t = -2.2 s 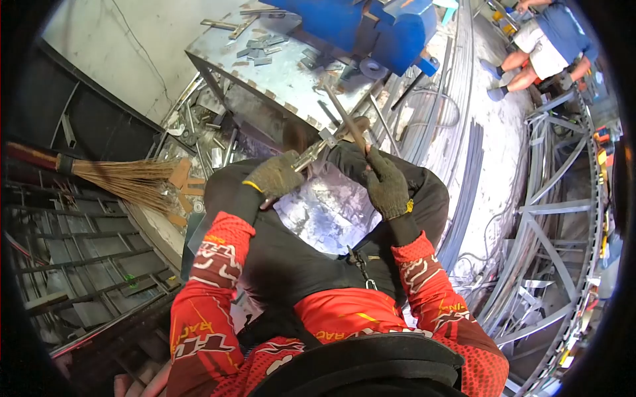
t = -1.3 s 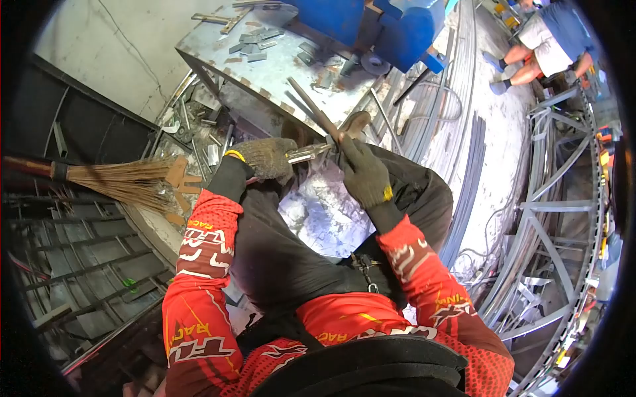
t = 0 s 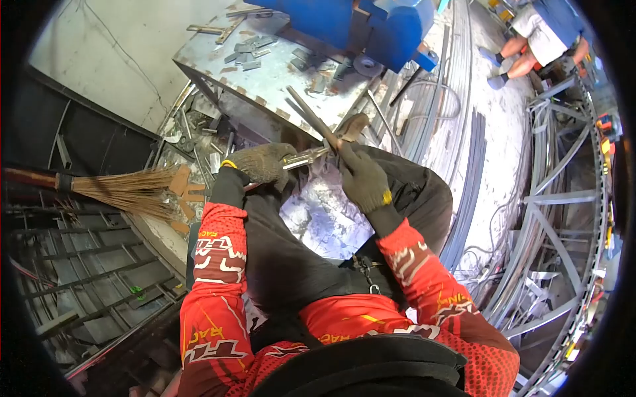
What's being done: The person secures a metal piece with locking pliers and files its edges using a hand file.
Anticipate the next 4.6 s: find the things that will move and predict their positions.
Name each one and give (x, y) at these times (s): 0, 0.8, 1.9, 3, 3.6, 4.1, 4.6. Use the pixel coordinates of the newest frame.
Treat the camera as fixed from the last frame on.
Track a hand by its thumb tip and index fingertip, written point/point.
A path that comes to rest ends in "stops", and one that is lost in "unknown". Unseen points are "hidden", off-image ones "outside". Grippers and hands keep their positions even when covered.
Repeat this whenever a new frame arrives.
hand file with yellow and black handle: (327, 133) (334, 148) (319, 129) (314, 122) (333, 129) (327, 146) (334, 112)
silver locking pliers: (293, 162) (292, 163) (290, 160) (287, 161) (288, 161) (286, 161) (272, 152)
small flat metal piece: (329, 147) (329, 151) (325, 144) (323, 144) (325, 143) (322, 150) (306, 121)
left hand: (283, 187)/(293, 163) (279, 191)/(294, 157) (280, 183)/(288, 154) (275, 189)/(290, 157) (274, 188)/(291, 155) (277, 186)/(290, 157) (271, 184)/(273, 146)
right hand: (344, 167)/(342, 140) (346, 183)/(347, 161) (336, 159)/(334, 134) (334, 153)/(329, 128) (351, 169)/(348, 140) (343, 181)/(342, 156) (348, 155)/(349, 123)

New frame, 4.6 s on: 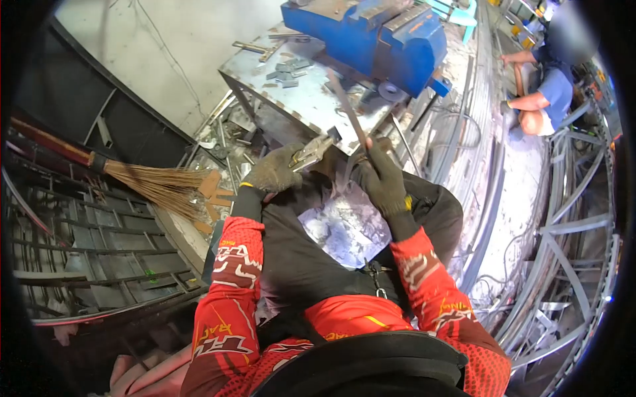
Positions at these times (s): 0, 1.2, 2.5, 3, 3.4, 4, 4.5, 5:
hand file with yellow and black handle: (358, 127) (317, 83) (278, 58) (275, 55) (293, 19) (416, 72) (380, 179) (329, 117)
silver locking pliers: (303, 159) (308, 105) (304, 93) (298, 91) (299, 101) (348, 94) (295, 135) (289, 135)
small flat metal piece: (334, 135) (302, 84) hidden hidden hidden (290, 85) stops
left hand: (299, 185)/(304, 154) (310, 101)/(319, 106) (295, 79)/(309, 70) (291, 82)/(302, 75) (290, 92)/(297, 91) (342, 93)/(337, 78) (303, 138)/(304, 126) (291, 144)/(291, 140)
right hand: (368, 166)/(370, 137) (319, 132)/(328, 119) (300, 91)/(298, 79) (297, 82)/(294, 75) (296, 52)/(297, 44) (416, 124)/(398, 119) (391, 208)/(395, 180) (334, 131)/(337, 124)

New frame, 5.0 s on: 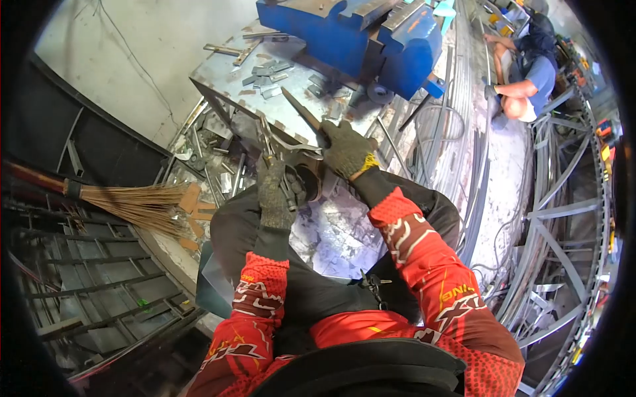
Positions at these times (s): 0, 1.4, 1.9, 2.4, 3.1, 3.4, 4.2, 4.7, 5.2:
silver locking pliers: (275, 151) (332, 172) (347, 185) (346, 185) (344, 183) (346, 185) (353, 202) stops
small flat metal piece: hidden (347, 106) (354, 125) (354, 131) (355, 146) (356, 149) stops
left hand: (278, 161)/(277, 156) (313, 174)/(318, 158) (333, 188)/(347, 180) (331, 199)/(344, 191) (327, 189)/(345, 193) (332, 193)/(348, 189) (357, 220)/(361, 199) (355, 217)/(359, 200) (362, 217)/(361, 200)
right hand: (323, 142)/(325, 133) (352, 111)/(346, 101) (357, 130)/(350, 127) (354, 128)/(349, 130) (364, 156)/(351, 138) (365, 156)/(350, 141) (363, 157)/(364, 147) (372, 153)/(364, 137) (373, 157)/(365, 143)

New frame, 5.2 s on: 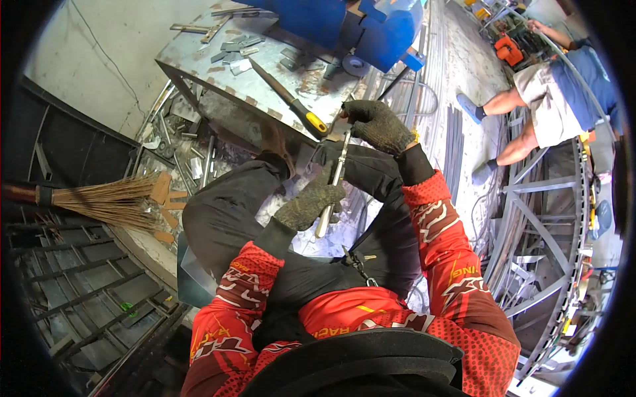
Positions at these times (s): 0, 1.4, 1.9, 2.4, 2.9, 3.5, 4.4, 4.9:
hand file with yellow and black handle: (288, 98) (288, 98) (288, 98) (288, 98) (293, 102) (331, 96) (337, 163) (343, 172)
silver locking pliers: (335, 181) (336, 160) (367, 159) (363, 167) (249, 162) (267, 154) (274, 153) (273, 152)
small flat metal piece: (339, 120) (344, 125) (393, 139) (379, 142) (288, 129) (311, 142) (314, 145) (314, 148)
left hand: (343, 193)/(341, 175) (343, 185)/(335, 149) (361, 188)/(358, 155) (348, 195)/(349, 169) (238, 184)/(236, 157) (254, 174)/(258, 154) stops
right hand: (352, 130)/(343, 115) (339, 171)/(334, 152) (347, 158)/(352, 153) (337, 168)/(343, 172) (317, 125)/(325, 104) (349, 124)/(355, 109) (355, 202)/(352, 174) (363, 213)/(360, 184)

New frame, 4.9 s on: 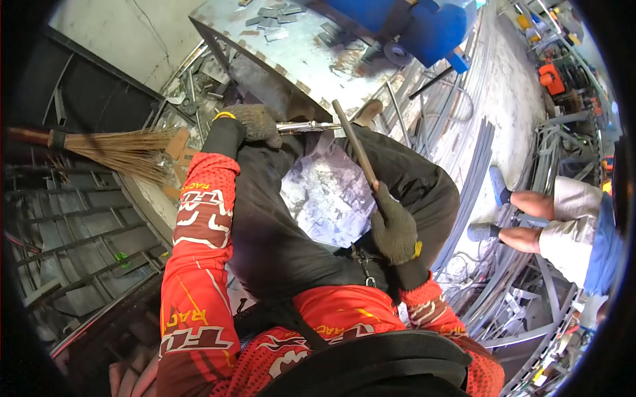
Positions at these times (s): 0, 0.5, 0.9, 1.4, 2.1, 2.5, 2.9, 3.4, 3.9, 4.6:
hand file with yellow and black handle: (364, 162) (364, 162) (344, 123) (337, 113) (365, 144) (341, 114) (342, 118) (347, 127) (355, 137) (337, 111)
right hand: (375, 209)/(379, 179) (377, 208)/(379, 179) (364, 160)/(361, 131) (364, 149)/(357, 124) (389, 182)/(383, 155) (362, 153)/(358, 128) (365, 156)/(362, 129) (366, 173)/(368, 148) (370, 182)/(373, 155) (357, 144)/(353, 121)

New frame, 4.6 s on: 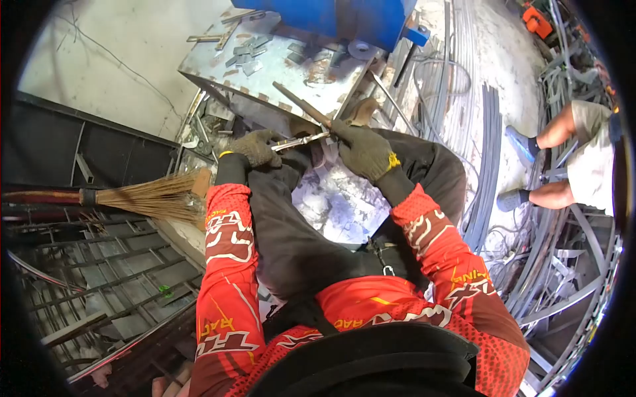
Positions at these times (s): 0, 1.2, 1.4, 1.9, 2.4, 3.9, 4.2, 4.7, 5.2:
hand file with yellow and black handle: (320, 118) (332, 129) (356, 157) (354, 154) (346, 144) (322, 125) (353, 148) (357, 154) (349, 145)
right hand: (341, 143)/(333, 123) (357, 164)/(349, 136) (379, 199)/(374, 171) (378, 195)/(369, 167) (369, 186)/(363, 161) (349, 151)/(338, 129) (382, 186)/(373, 161) (383, 193)/(376, 169) (374, 183)/(368, 160)

